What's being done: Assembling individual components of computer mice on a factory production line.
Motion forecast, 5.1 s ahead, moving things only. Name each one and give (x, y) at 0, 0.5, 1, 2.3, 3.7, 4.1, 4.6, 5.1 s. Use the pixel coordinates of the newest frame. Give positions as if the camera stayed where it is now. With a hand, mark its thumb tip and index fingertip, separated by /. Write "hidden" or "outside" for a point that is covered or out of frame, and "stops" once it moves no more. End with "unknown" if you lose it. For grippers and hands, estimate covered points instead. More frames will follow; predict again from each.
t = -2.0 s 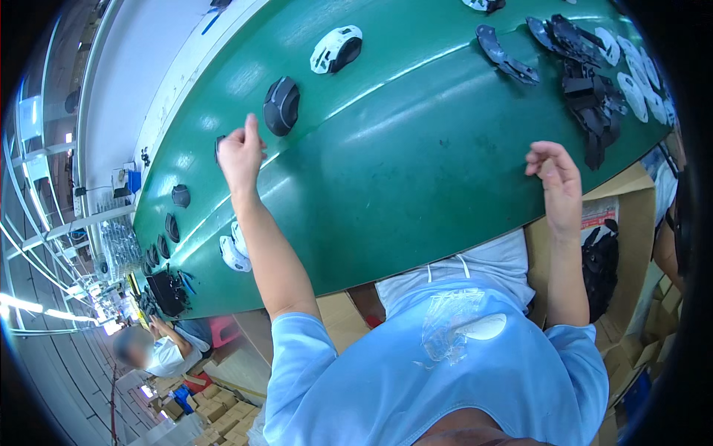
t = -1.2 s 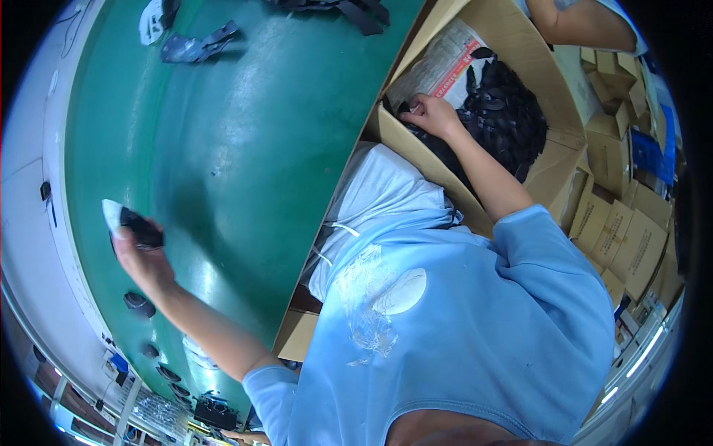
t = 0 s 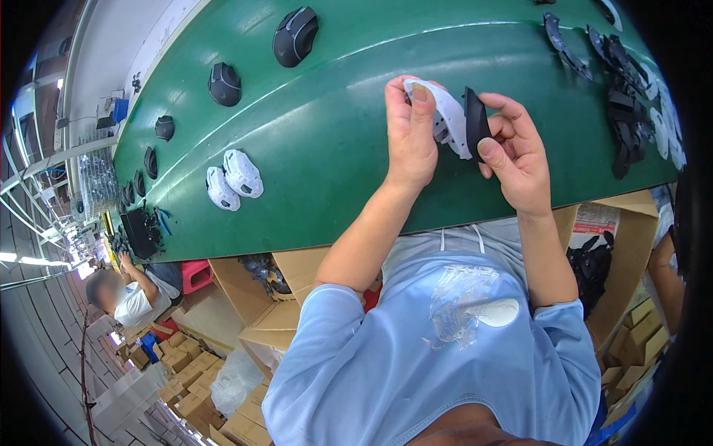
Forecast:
white mouse shell: (443, 115) (443, 122) (429, 111) (395, 109) (448, 100) (444, 101) (426, 109) (441, 122)
black side panel: (476, 123) (494, 119) (461, 119) (433, 90) (455, 129) hidden hidden hidden
black mouse top cover: hidden hidden hidden (573, 50) (487, 81) (463, 94) (445, 103) (469, 121)
left hand: (410, 87)/(424, 82) (425, 111)/(420, 84) (423, 112)/(417, 84) (397, 80)/(389, 66) (430, 119)/(425, 48) (462, 122)/(436, 52) (384, 75)/(437, 47) (428, 106)/(444, 69)
right hand: (481, 143)/(479, 97) (503, 116)/(509, 96) (462, 138)/(463, 102) (445, 112)/(445, 98) (472, 111)/(490, 64) (467, 119)/(466, 80) (476, 134)/(474, 76) (458, 145)/(469, 83)

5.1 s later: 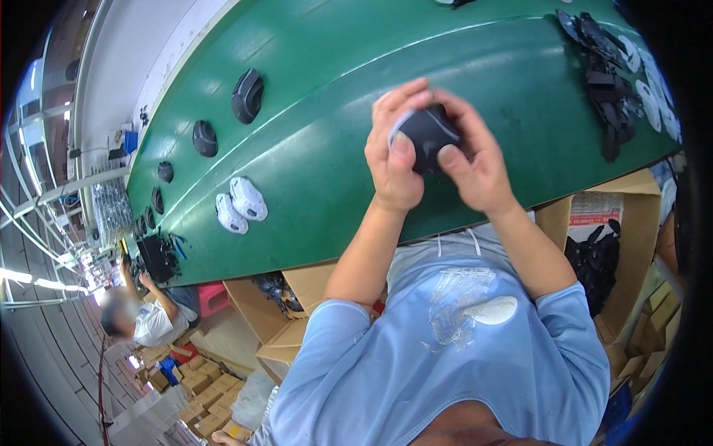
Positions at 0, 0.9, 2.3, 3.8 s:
white mouse shell: (423, 136) hidden (276, 60) (276, 60)
white mouse shell: outside outside outside (406, 110)
left hand: (390, 128)/(409, 89) (463, 173)/(458, 149) outside (376, 90)/(405, 75)
right hand: (429, 158)/(436, 97) outside (482, 200)/(476, 178) (450, 142)/(443, 113)

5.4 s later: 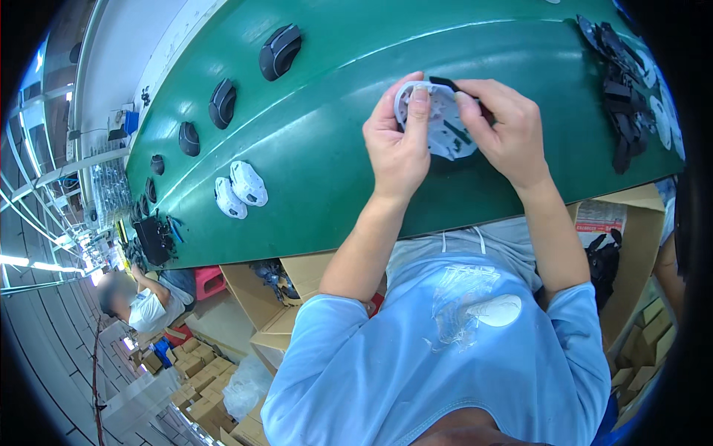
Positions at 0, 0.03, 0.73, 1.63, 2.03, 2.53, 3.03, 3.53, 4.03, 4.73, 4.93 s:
white mouse shell: (438, 120) (434, 123) (407, 113) (419, 99) (425, 102) (429, 113) (436, 117) (413, 116) (421, 113) (430, 142) (417, 131)
black side panel: (448, 86) (443, 88) hidden (422, 114) (422, 126) (413, 139) (438, 151) hidden hidden hidden hidden
black mouse top cover: hidden hidden hidden (599, 38) (579, 29) (438, 100) (444, 110) (411, 112) (425, 110) (434, 141) (420, 130)
left hand: (420, 84)/(412, 78) (421, 84)/(415, 76) (379, 77)/(393, 72) (383, 59)/(450, 54) (394, 76)/(439, 58) (424, 113)/(425, 63) (397, 134)/(425, 67) (390, 103)/(419, 71) (382, 96)/(424, 59) (434, 156)/(429, 136) (420, 137)/(419, 126)
right hand: (458, 109)/(455, 92) (456, 102)/(452, 88) (438, 112)/(438, 101) (592, 41)/(591, 24) (583, 48)/(578, 29) (442, 131)/(448, 91) (452, 146)/(459, 110) (439, 146)/(428, 108) (454, 151)/(463, 92) (446, 164)/(438, 109) (423, 146)/(424, 99)

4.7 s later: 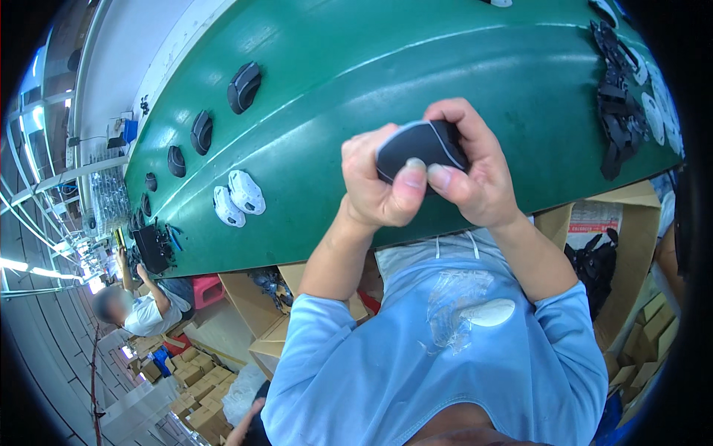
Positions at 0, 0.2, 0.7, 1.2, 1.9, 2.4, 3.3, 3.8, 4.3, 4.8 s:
white mouse shell: (420, 149) (408, 139) hidden hidden (283, 59) stops
black mouse top cover: (421, 148) (409, 138) hidden hidden hidden hidden hidden hidden hidden hidden
white mouse shell: (498, 2) (498, 2) (498, 2) (498, 2) (498, 2) outside (464, 86) (429, 122) (423, 131) (435, 131)
black side panel: hidden hidden hidden hidden hidden hidden (610, 173) (451, 116) (451, 115) (452, 102)
left hand: (421, 163)/(417, 144) (408, 145)/(407, 135) (449, 131)/(455, 101) (328, 36)/(346, 22) (295, 67)/(297, 91) (424, 2)/outside (460, 87)/(448, 62) (412, 110)/(413, 84) (407, 115)/(409, 103) (412, 100)/(417, 80)
right hand: (433, 170)/(425, 117) (411, 154)/(412, 108) outside outside/(126, 441) (477, 141)/(465, 119) (595, 217)/(592, 205) (607, 191)/(618, 166) (475, 116)/(476, 96) (463, 127)/(454, 93) (460, 116)/(457, 98)

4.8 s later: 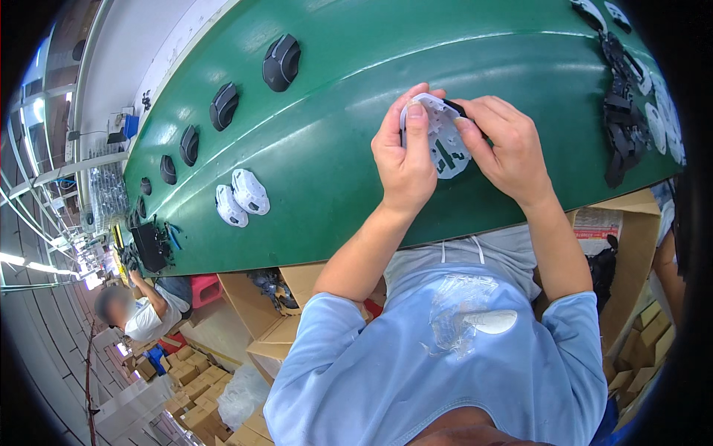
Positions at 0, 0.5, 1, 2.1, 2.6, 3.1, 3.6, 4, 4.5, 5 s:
white mouse shell: (438, 136) (434, 131) (433, 142) (395, 100) (424, 102) (476, 111) (471, 115) (457, 115) (456, 125) (458, 120)
black side panel: (455, 108) (448, 104) (457, 128) (425, 82) (435, 114) (475, 134) hidden hidden hidden hidden
black mouse top cover: hidden hidden hidden (626, 161) (621, 146) (602, 116) (487, 113) (472, 111) (476, 123) (478, 117)
left hand: (415, 105)/(420, 85) (401, 91)/(415, 81) (418, 114)/(422, 104) (379, 75)/(375, 73) (411, 63)/(457, 61) (438, 82)/(479, 63) (477, 135)/(462, 66) (437, 83)/(459, 50) (451, 103)/(483, 71) (471, 109)/(482, 74)
right hand: (462, 121)/(460, 104) (460, 122)/(449, 99) (451, 132)/(456, 126) (453, 116)/(460, 88) (611, 148)/(626, 142) (594, 150)/(612, 123) (487, 139)/(498, 120) (502, 144)/(517, 104) (488, 160)/(471, 122) (473, 164)/(478, 110)

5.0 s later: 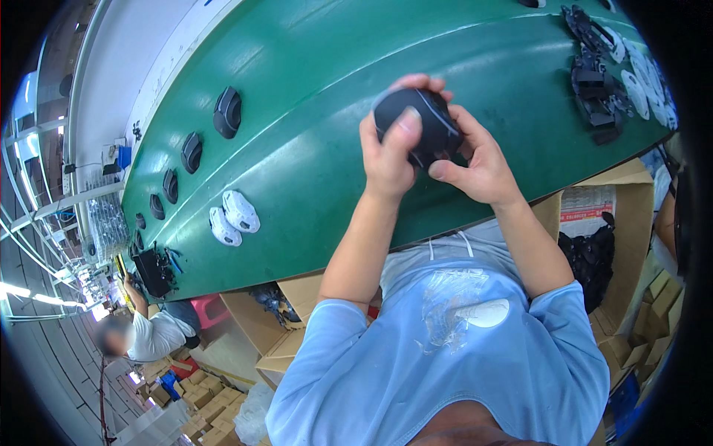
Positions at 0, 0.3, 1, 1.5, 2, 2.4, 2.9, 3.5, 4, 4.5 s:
white mouse shell: (418, 125) (392, 159) (278, 59) stops
black mouse top cover: (419, 123) (425, 151) hidden hidden hidden hidden hidden hidden hidden hidden
white mouse shell: outside outside outside outside outside (426, 76) (447, 91) (376, 99) (370, 109) (373, 119)
black side panel: hidden hidden hidden hidden hidden (577, 225) (534, 132) (426, 102) (417, 100) (408, 99)
left hand: (413, 116)/(425, 78) (398, 164)/(387, 156) (272, 71)/(278, 88) (500, 1)/outside (457, 1)/outside (406, 77)/(407, 66) (425, 81)/(448, 70) (370, 90)/(373, 66) (416, 113)/(378, 89) (398, 103)/(385, 80)
right hand: (429, 167)/(430, 113) (416, 190)/(418, 140) (495, 143)/(486, 119) (551, 181)/(549, 176) (539, 238)/(548, 228) (580, 232)/(579, 235) (571, 128)/(540, 111) (451, 112)/(441, 88) (429, 119)/(425, 86) (430, 114)/(418, 93)

